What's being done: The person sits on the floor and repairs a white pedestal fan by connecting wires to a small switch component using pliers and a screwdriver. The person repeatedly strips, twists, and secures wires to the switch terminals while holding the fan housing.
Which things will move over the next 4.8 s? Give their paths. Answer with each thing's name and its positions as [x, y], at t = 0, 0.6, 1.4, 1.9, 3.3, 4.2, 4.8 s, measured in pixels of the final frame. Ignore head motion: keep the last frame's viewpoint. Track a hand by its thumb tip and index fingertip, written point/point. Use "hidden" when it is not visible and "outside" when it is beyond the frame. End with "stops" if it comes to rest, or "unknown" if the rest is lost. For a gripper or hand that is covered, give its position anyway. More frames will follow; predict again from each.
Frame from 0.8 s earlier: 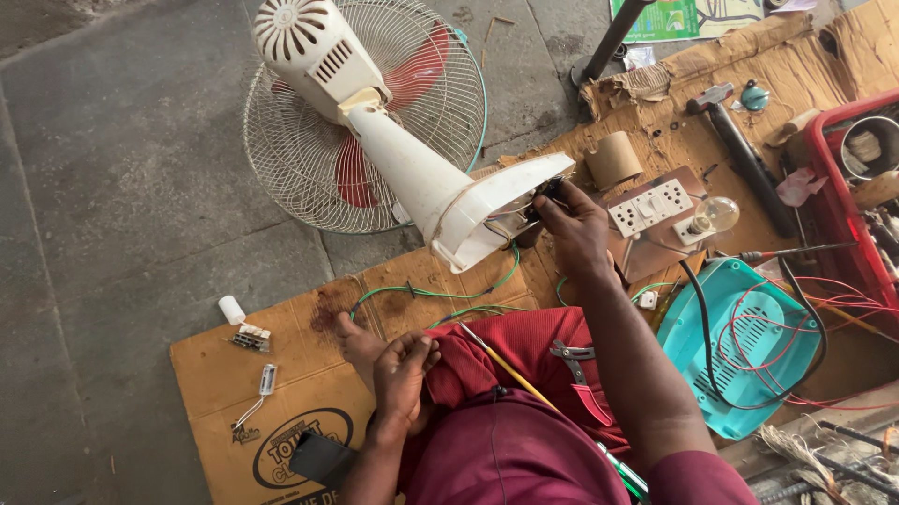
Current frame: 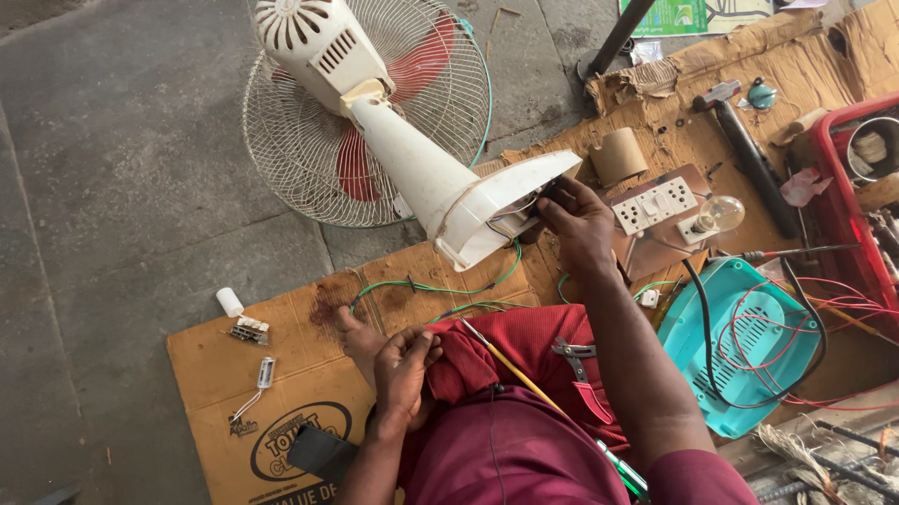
white fan with red blades: [377, 126] [377, 126] [397, 117] [397, 125] [387, 132] stops
brown socket board with light bulb: [667, 222] [667, 222] [667, 222] [667, 222] [668, 221] [703, 186] [711, 187]
left hand: [425, 336]/[426, 328] [425, 337]/[425, 330] [574, 171]/[565, 141] [573, 183]/[558, 170] [560, 191]/[548, 179] stops
right hand: [545, 200]/[552, 177] [546, 197]/[549, 181] [551, 193]/[549, 180] [558, 203]/[557, 189] [663, 257]/[661, 263] [660, 231]/[657, 237] [588, 247]/[589, 248]

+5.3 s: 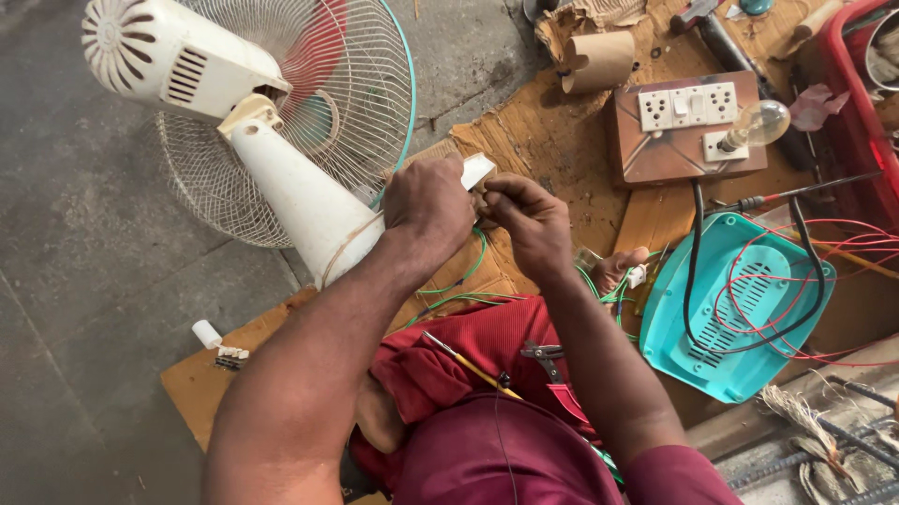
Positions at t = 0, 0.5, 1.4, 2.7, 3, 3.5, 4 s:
white fan with red blades: [267, 137] [258, 140] [254, 143] stops
left hand: [463, 190]/[455, 182] [457, 186]/[451, 189] [462, 189]/[454, 186] [466, 203]/[452, 194] [471, 211]/[454, 198] [473, 222]/[455, 202] [474, 204]/[457, 201]
right hand: [497, 195]/[492, 184] [490, 183]/[503, 176] [491, 175]/[484, 191] [491, 180]/[481, 186] stops

